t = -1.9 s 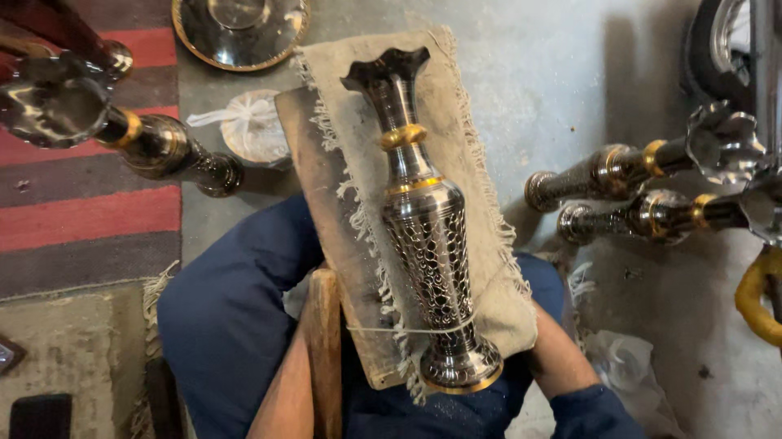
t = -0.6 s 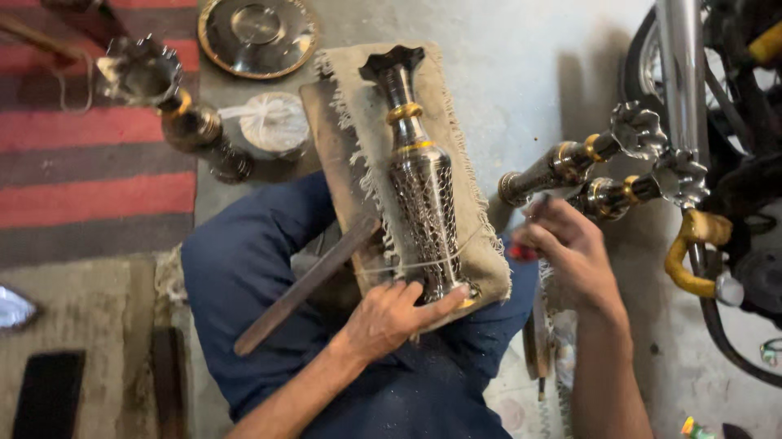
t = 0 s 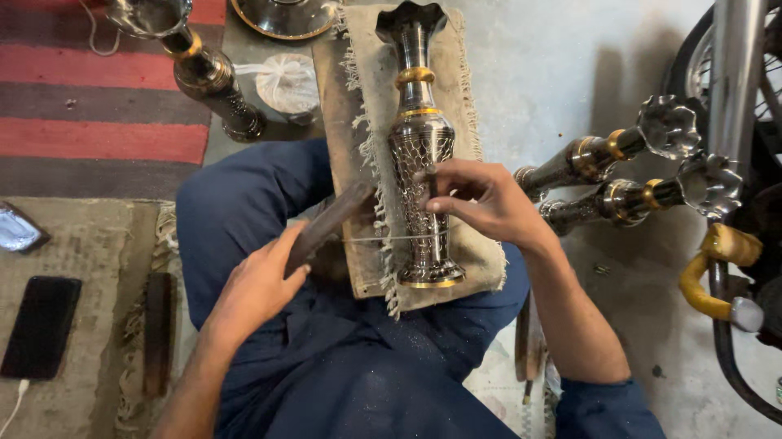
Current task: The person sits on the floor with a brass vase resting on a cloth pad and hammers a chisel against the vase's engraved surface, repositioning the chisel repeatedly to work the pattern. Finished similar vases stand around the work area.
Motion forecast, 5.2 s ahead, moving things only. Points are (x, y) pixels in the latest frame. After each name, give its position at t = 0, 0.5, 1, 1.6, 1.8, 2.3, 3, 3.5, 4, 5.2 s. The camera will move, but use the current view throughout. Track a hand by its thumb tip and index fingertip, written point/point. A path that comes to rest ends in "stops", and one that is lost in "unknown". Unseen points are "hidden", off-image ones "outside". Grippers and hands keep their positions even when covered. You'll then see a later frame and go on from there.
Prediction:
wooden mallet stick: (312, 240) (333, 204) (331, 194) (325, 169) (311, 148) (332, 156) (341, 184) (338, 173) (320, 159) (331, 159)
small metal chisel: (423, 191) (414, 187) (404, 193) (413, 192) (414, 194) (413, 195) (414, 201) (413, 194) stops
left hand: (310, 263)/(301, 212) (321, 252)/(319, 202) (305, 233)/(320, 161) (309, 224)/(303, 153) (317, 217)/(306, 149) (309, 216)/(324, 139) (309, 208)/(320, 137) (304, 214)/(328, 142) (295, 217)/(318, 149) (300, 228)/(301, 147)
right hand: (433, 207)/(423, 176) (418, 209)/(409, 168) (411, 215)/(403, 179) (416, 212)/(412, 169) (418, 215)/(413, 172) (418, 216)/(413, 177) (418, 215)/(414, 176) (417, 216)/(412, 177) (416, 216)/(406, 177) (411, 218)/(405, 176)

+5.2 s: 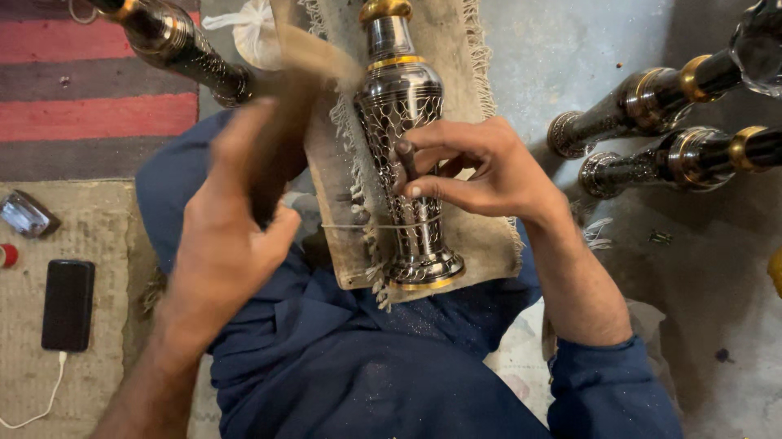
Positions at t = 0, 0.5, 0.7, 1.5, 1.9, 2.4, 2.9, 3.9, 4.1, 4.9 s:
wooden mallet stick: (283, 134) (298, 154) (291, 157) (288, 163) (290, 162) (288, 176) (234, 198) (326, 219) (325, 220) (295, 167)
small metal chisel: (408, 165) (408, 164) (409, 165) (411, 174) (413, 173) (409, 187) (498, 129) (484, 148) (456, 141) (418, 130)
left hand: (286, 207)/(271, 114) (263, 190)/(286, 118) (268, 189)/(280, 109) (265, 192)/(287, 116) (266, 191)/(287, 112) (267, 192)/(272, 124) (283, 244)/(250, 177) (341, 261)/(331, 229) (344, 267)/(330, 238) (293, 219)/(270, 153)
right hand: (413, 190)/(403, 139) (413, 188)/(406, 140) (414, 189)/(405, 144) (416, 192)/(403, 152) (415, 195)/(402, 163) (416, 204)/(394, 168) (485, 144)/(502, 108) (470, 165)/(477, 122) (459, 164)/(443, 120) (424, 158)/(409, 104)

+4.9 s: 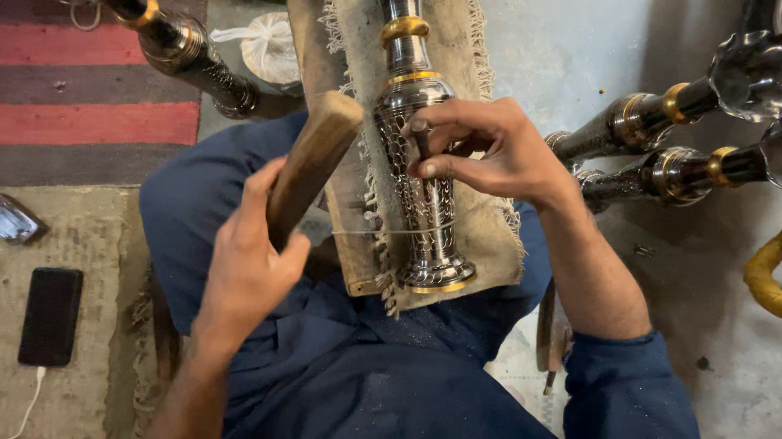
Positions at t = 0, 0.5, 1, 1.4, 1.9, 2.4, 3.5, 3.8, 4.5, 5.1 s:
wooden mallet stick: (302, 177) (322, 144) (308, 148) (298, 140) (307, 151) (274, 123) (275, 182) (305, 212) (323, 173) (315, 175)
small metal chisel: (423, 144) (414, 147) (410, 151) (409, 154) (414, 160) (415, 157) (404, 149) (393, 146) (401, 144) (403, 146)
left hand: (297, 228)/(279, 161) (291, 195)/(300, 109) (286, 187)/(288, 109) (285, 188)/(282, 104) (281, 180)/(284, 98) (275, 177)/(288, 94) (293, 232)/(273, 180) (330, 249)/(304, 208) (313, 215)/(283, 145) (304, 214)/(287, 144)
right hand: (428, 170)/(415, 119) (419, 174)/(410, 129) (418, 175)/(409, 131) (418, 178)/(404, 136) (420, 179)/(403, 137) (424, 177)/(403, 138) (420, 171)/(401, 127) (408, 170)/(385, 122) (413, 166)/(391, 122) (417, 175)/(397, 127)

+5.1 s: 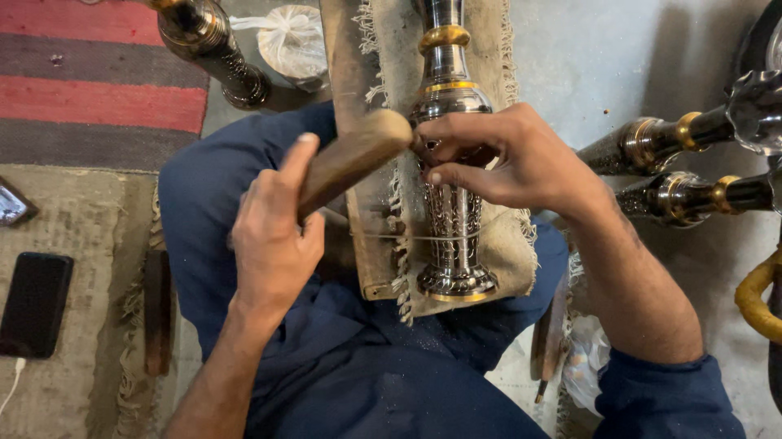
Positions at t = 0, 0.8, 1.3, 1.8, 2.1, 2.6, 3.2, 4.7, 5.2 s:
wooden mallet stick: (330, 173) (331, 175) (282, 164) (324, 169) (302, 173) (318, 181) (294, 202) (277, 168) (318, 188)
small metal chisel: (423, 151) (423, 159) (422, 160) (420, 149) (415, 152) (436, 142) (439, 169) (415, 182) (424, 195)
left hand: (314, 212)/(306, 140) (311, 210)/(304, 139) (315, 210)/(302, 142) (337, 217)/(307, 150) (332, 219)/(291, 156) (311, 228)/(294, 164) (322, 257)/(292, 197) (278, 204)/(296, 136) (287, 200)/(281, 129)
right hand: (435, 180)/(418, 132) (437, 183)/(417, 139) (440, 183)/(419, 141) (438, 174)/(419, 125) (431, 175)/(409, 132) (451, 167)/(434, 124) (446, 193)/(429, 152) (430, 206)/(415, 173) (434, 210)/(412, 173)

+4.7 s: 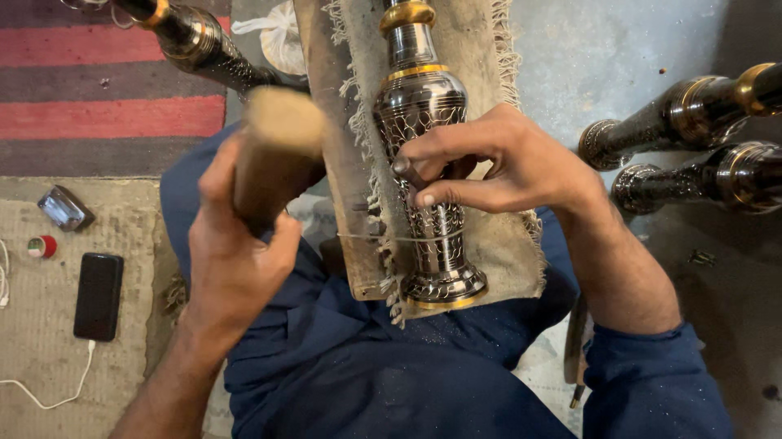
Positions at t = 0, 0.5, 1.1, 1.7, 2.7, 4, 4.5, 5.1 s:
wooden mallet stick: (269, 171) (309, 187) (253, 173) (279, 161) (271, 182) (297, 171) (320, 176) (324, 175)
small metal chisel: (411, 176) (420, 189) (420, 186) (425, 182) (414, 162) (417, 150) stops
left hand: (279, 205)/(277, 138) (285, 200)/(258, 134) (284, 210)/(264, 137) (283, 204)/(297, 136) (310, 225)/(278, 176) (325, 219)/(286, 155) (324, 211)/(301, 140) (325, 210)/(303, 143)
right hand: (428, 200)/(409, 166) (433, 204)/(405, 166) (441, 202)/(408, 166) (443, 199)/(409, 165) (433, 185)/(412, 138) (433, 177)/(411, 130) stops

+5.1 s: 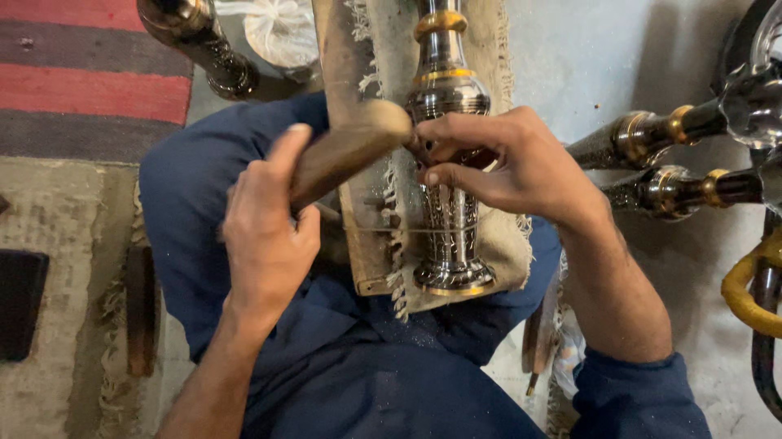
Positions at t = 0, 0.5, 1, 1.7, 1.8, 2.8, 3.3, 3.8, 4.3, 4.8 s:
wooden mallet stick: (328, 168) (294, 148) (322, 174) (295, 208) (307, 223) (290, 250) (290, 250) (297, 239) (241, 236) (252, 211)
small metal chisel: (420, 151) (420, 154) (415, 155) (531, 121) (527, 140) (561, 198) (573, 218) (466, 154) (410, 157) (405, 151)
engraved brass vase: (448, 127) (448, 127) (448, 127) (448, 127) (448, 127) (440, 140) (442, 140) (443, 129) stops
left hand: (311, 207)/(301, 135) (307, 205)/(298, 133) (302, 205)/(293, 135) (292, 248)/(289, 191) (298, 256)/(302, 201) (485, 303)/(500, 285) (495, 289)/(495, 279) (334, 245)/(323, 201) (326, 266)/(293, 222) (323, 265)/(299, 219)
right hand: (431, 175)/(415, 127) (432, 176)/(414, 131) (427, 180)/(409, 137) (509, 137)/(518, 110) (494, 152)/(507, 133) (514, 276)/(512, 263) (566, 232)/(567, 214) (467, 178)/(463, 140) (423, 182)/(403, 143) (420, 180)/(400, 137)

